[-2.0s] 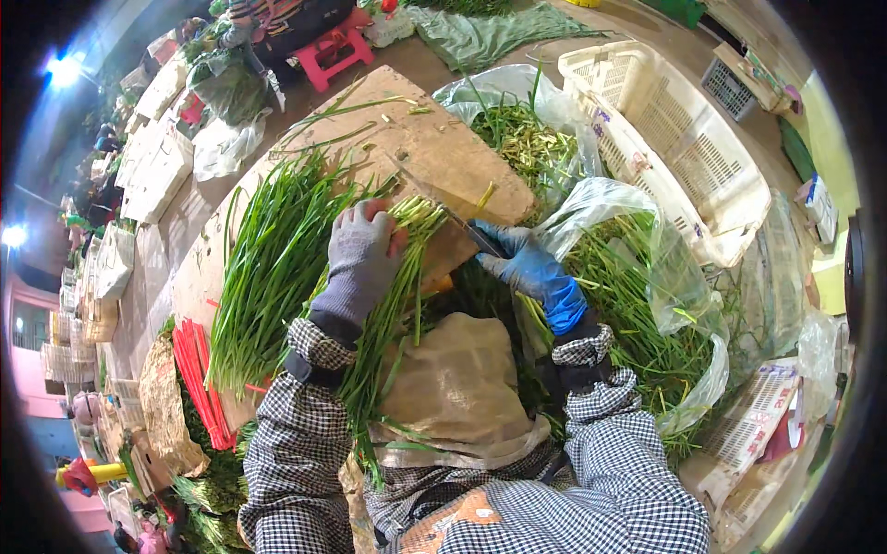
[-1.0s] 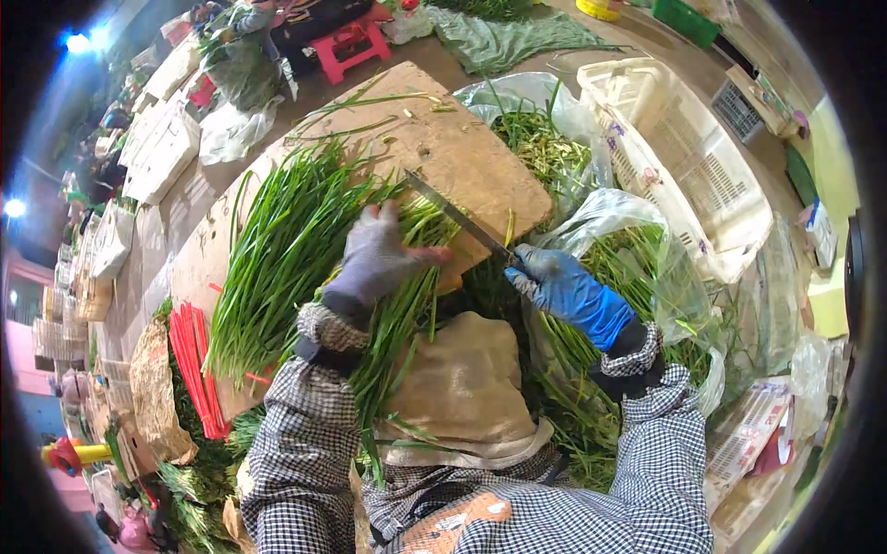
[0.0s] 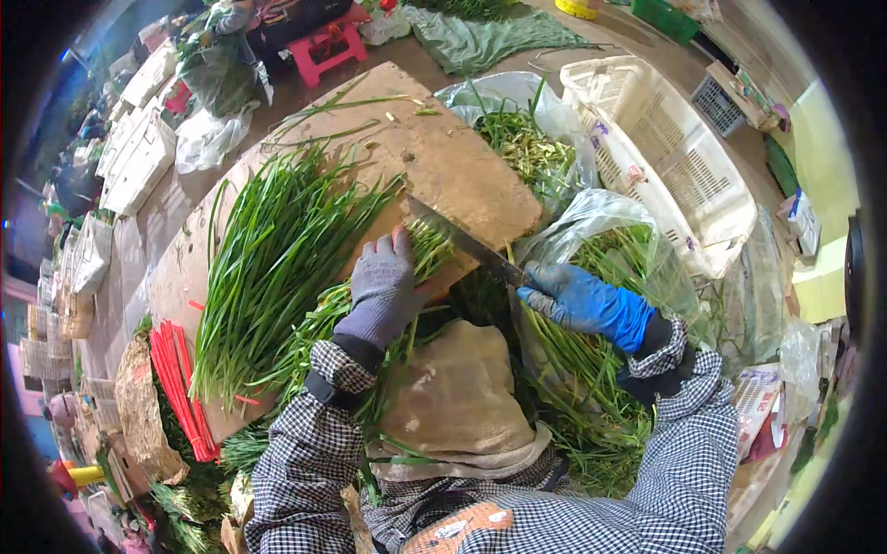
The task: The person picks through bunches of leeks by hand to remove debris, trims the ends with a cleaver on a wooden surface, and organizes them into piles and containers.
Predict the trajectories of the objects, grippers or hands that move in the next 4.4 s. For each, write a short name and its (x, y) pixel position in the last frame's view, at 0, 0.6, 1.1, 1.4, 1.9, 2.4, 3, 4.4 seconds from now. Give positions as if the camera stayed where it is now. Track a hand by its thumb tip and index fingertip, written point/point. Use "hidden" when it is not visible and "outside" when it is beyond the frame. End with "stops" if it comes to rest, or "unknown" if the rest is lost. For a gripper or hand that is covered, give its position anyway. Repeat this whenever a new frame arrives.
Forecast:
cleaver with black handle: (457, 237) (517, 171) (435, 170) stops
bunch of green leeks: (363, 298) (366, 304) (382, 296) (373, 297) (361, 315) (374, 312) (388, 322) (751, 343)
left hand: (432, 281)/(398, 228) (431, 284)/(400, 228) (416, 271)/(391, 220) (402, 264)/(366, 207) (392, 268)/(389, 219) (398, 254)/(398, 238) (371, 241)/(376, 223) (498, 314)/(496, 227)
right hand: (523, 298)/(527, 284) (558, 213)/(564, 202) (471, 211)/(473, 184) (415, 274)/(414, 243) (402, 265)/(393, 240) (414, 272)/(410, 251) (443, 246)/(443, 236) unknown

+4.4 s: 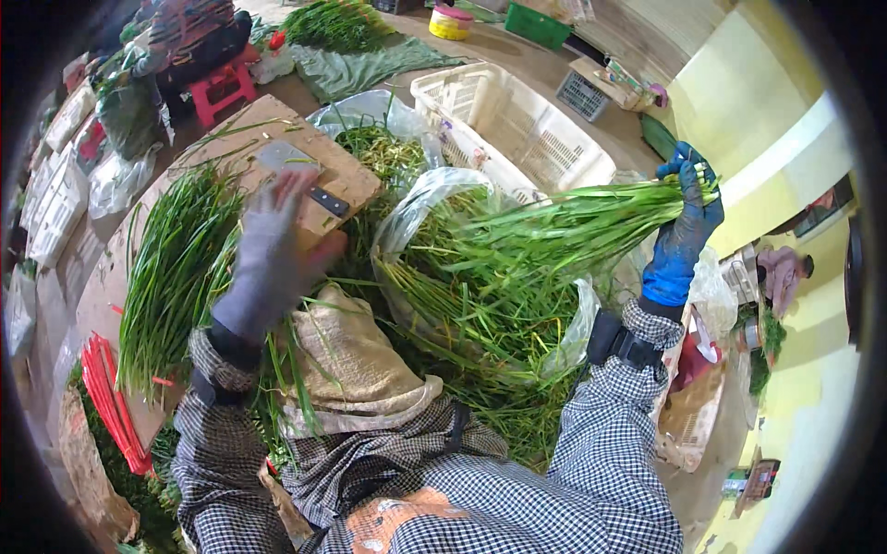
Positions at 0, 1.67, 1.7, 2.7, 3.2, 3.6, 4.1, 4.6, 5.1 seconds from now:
bunch of green leeks: (582, 224) (379, 369) (379, 367) (333, 352) (333, 358) (334, 357) (328, 371) stops
left hand: (333, 240)/(315, 169) (281, 353)/(309, 368) (273, 355)/(301, 368) (233, 374)/(250, 367) (235, 381)/(244, 366) (234, 383)/(244, 364) (231, 382)/(240, 368) (236, 374)/(254, 364) (236, 373)/(255, 366)
right hand: (691, 167)/(688, 150) (486, 301)/(482, 298) (483, 303)/(478, 301) (431, 368)/(426, 340) (591, 378)/(598, 371) (439, 329)/(450, 287) (435, 335)/(433, 333) (589, 391)/(599, 375) (459, 353)/(458, 344)

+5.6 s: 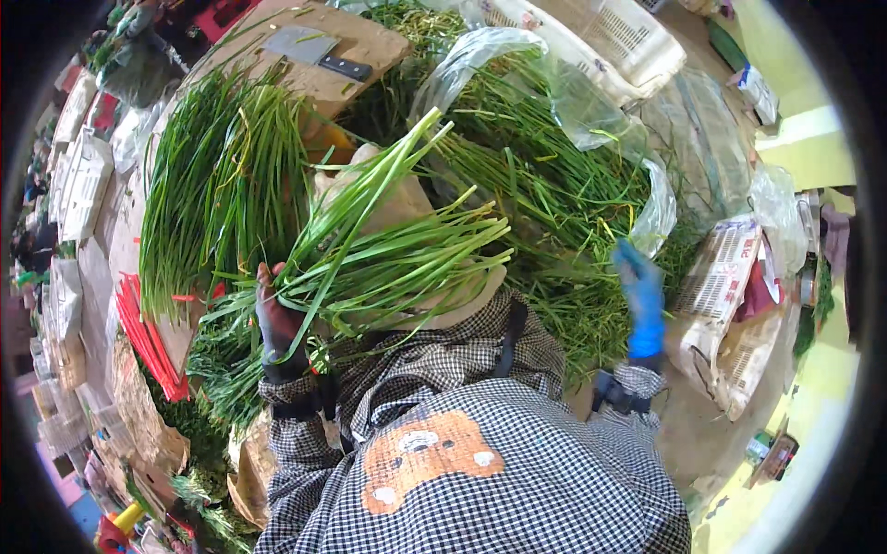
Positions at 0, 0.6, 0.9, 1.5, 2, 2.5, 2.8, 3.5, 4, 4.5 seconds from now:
bunch of green leeks: (371, 256) (373, 265) (360, 267) (351, 265) (351, 245) (366, 243) (360, 243) (365, 242) (370, 239) (361, 245)
left hand: (260, 267)/(282, 265) (258, 277)/(281, 277) (252, 298)/(265, 293) (247, 288)/(266, 284) (265, 283)/(285, 281) (267, 283)/(289, 276) (265, 285)/(283, 279) (266, 286)/(286, 282) (278, 290)/(286, 274) (267, 286)/(287, 278)
right hand: (614, 261)/(619, 242) (510, 217)/(505, 212) (498, 194)/(499, 172) (466, 220)/(461, 210) (439, 146)/(444, 117) (502, 141)/(494, 123) (655, 194)/(659, 181) (461, 170)/(458, 159) (493, 160)/(493, 157) (688, 180)/(684, 167)

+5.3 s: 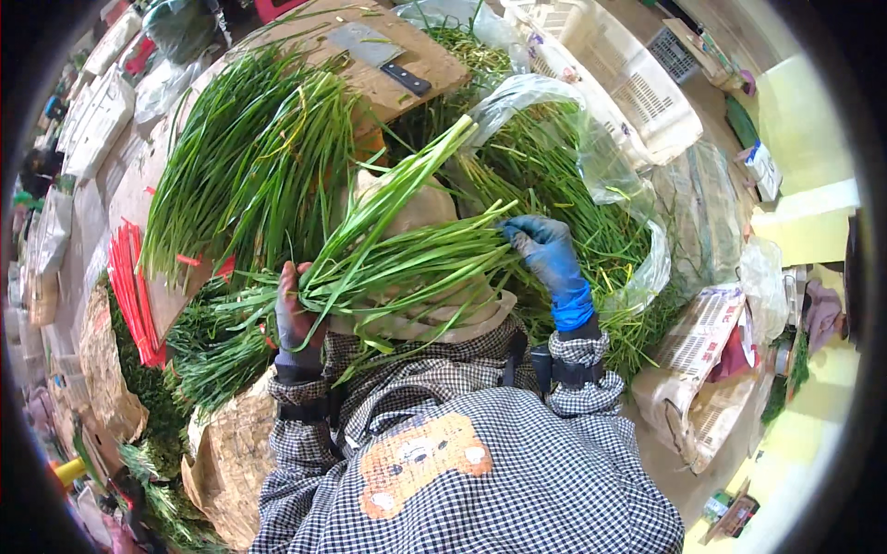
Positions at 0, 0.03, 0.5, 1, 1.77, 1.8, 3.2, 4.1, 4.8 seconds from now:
bunch of green leeks: (385, 252) (385, 253) (385, 250) (378, 251) (382, 250) (382, 249) (370, 261) (340, 175) (621, 198)
left hand: (285, 274)/(301, 266) (285, 273)/(302, 266) (282, 271)/(300, 262) (278, 268)/(295, 260) (280, 272)/(297, 260) (280, 273)/(298, 260) (262, 281)/(302, 272) (282, 122)/(322, 90) (343, 283)/(344, 219)
right hand: (507, 232)/(504, 226) (508, 231)/(506, 225) (676, 235)/(674, 229) (723, 291)/(720, 284) (518, 255)/(517, 246) (513, 253)/(511, 247) (507, 208)/(508, 181) (364, 235)/(372, 187) (647, 160)/(641, 145)

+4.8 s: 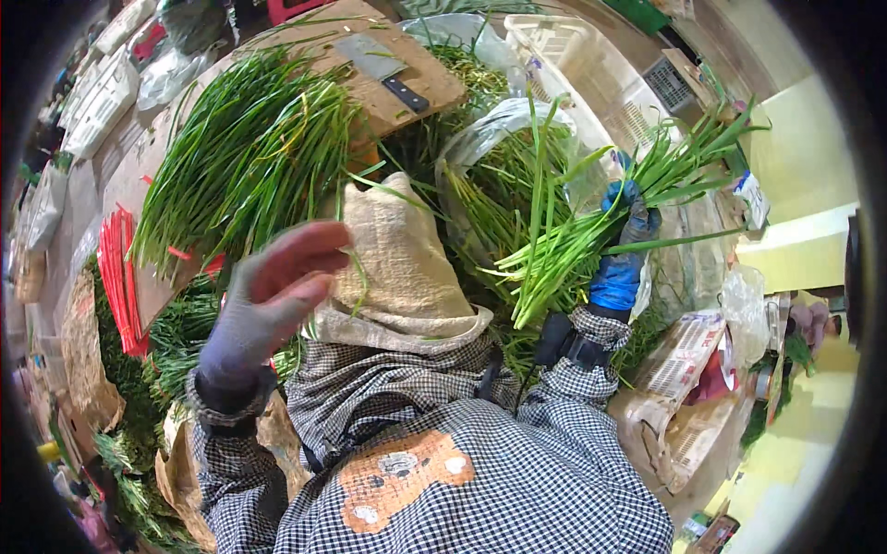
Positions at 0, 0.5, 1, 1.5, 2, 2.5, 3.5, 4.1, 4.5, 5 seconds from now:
bunch of green leeks: (603, 222) (613, 216) (558, 205) (560, 222) (560, 225) stops
left hand: (330, 285)/(335, 224) (565, 300)/(566, 270) (552, 246)/(556, 263) (530, 232)/(561, 259) (552, 274)/(559, 280) (557, 279)/(557, 285) (541, 266)/(545, 276) (540, 241)/(562, 275) (544, 271)/(552, 283) (541, 266)/(551, 269)
right hand: (630, 186)/(626, 171) (636, 200)/(628, 185) (573, 292)/(570, 292) (570, 290)/(556, 303) (561, 299)/(552, 318) (553, 305)/(555, 309) (626, 379)/(630, 379) (512, 316)/(515, 322) (523, 318)/(524, 326) (547, 295)/(545, 299)

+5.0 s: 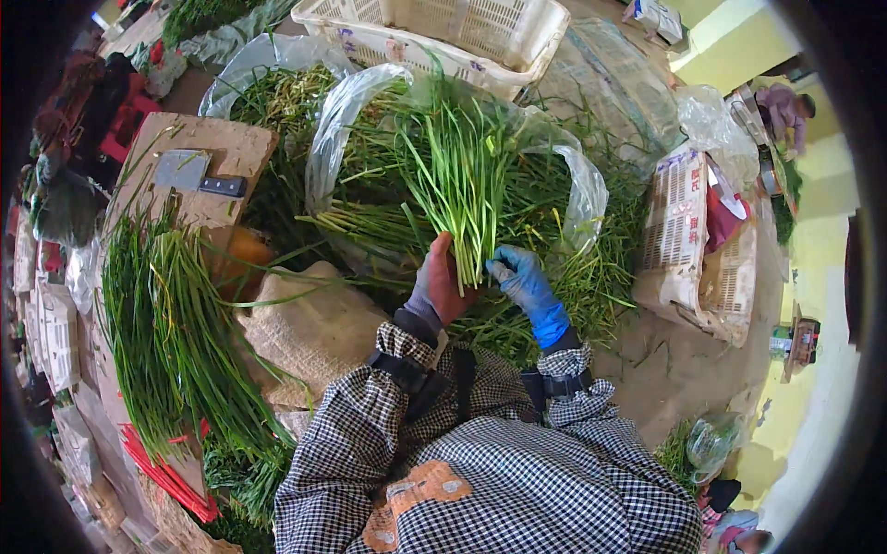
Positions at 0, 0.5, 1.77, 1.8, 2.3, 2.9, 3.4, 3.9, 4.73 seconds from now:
bunch of green leeks: (462, 187) (457, 193) (466, 182) (469, 182) (461, 187) (454, 184) (472, 193) (474, 191) (479, 191)
left hand: (461, 242)/(476, 235) (466, 257)/(481, 254) (492, 265)/(494, 257) (491, 265)/(494, 257) (478, 265)/(479, 256) (455, 261)/(461, 263) (478, 267)/(484, 261) (489, 272)/(492, 262) (490, 273)/(491, 263)
right hand: (487, 264)/(490, 266) (499, 263)/(495, 270) (519, 185)/(520, 188) (527, 179)/(527, 181) (602, 195)/(599, 193) (687, 243)/(686, 239) (642, 299)/(652, 284) (492, 252)/(493, 247) (518, 200)/(520, 202)

